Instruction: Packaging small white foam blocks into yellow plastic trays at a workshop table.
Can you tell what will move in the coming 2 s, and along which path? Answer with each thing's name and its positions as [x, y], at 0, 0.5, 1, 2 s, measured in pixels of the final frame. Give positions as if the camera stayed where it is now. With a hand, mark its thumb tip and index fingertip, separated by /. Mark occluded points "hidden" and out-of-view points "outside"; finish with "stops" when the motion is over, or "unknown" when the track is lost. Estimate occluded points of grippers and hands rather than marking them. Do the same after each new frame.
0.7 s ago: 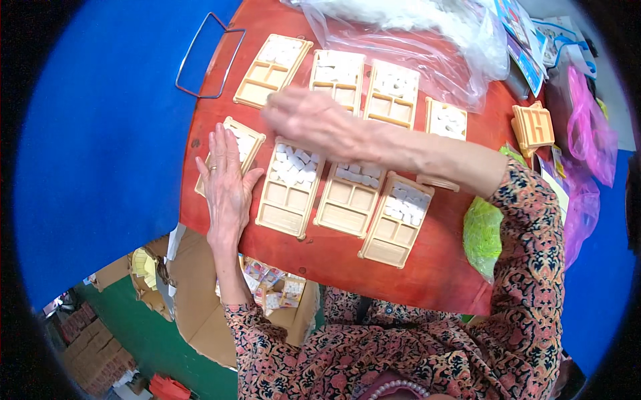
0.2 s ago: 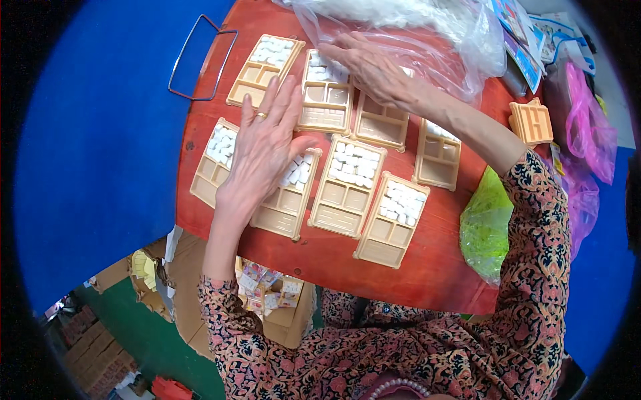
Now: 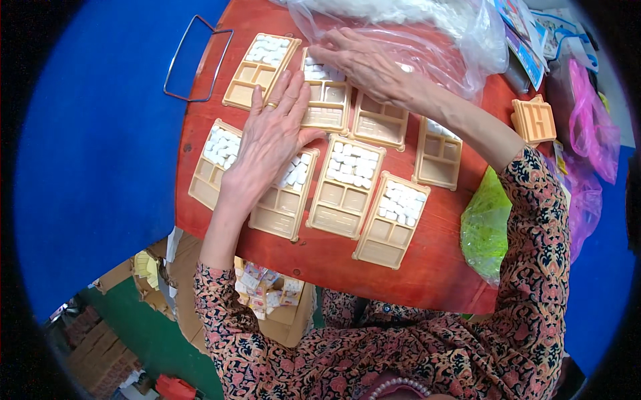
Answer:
clear plastic bag of white foam blocks: [411, 30] [411, 30] [406, 46] [405, 34]
left hand: [320, 134]/[305, 84] [321, 124]/[304, 74] [327, 109]/[317, 60] [321, 106]/[321, 63]
right hand: [336, 65]/[313, 51] [345, 65]/[323, 51] [356, 54]/[346, 45] [406, 36]/[375, 15]

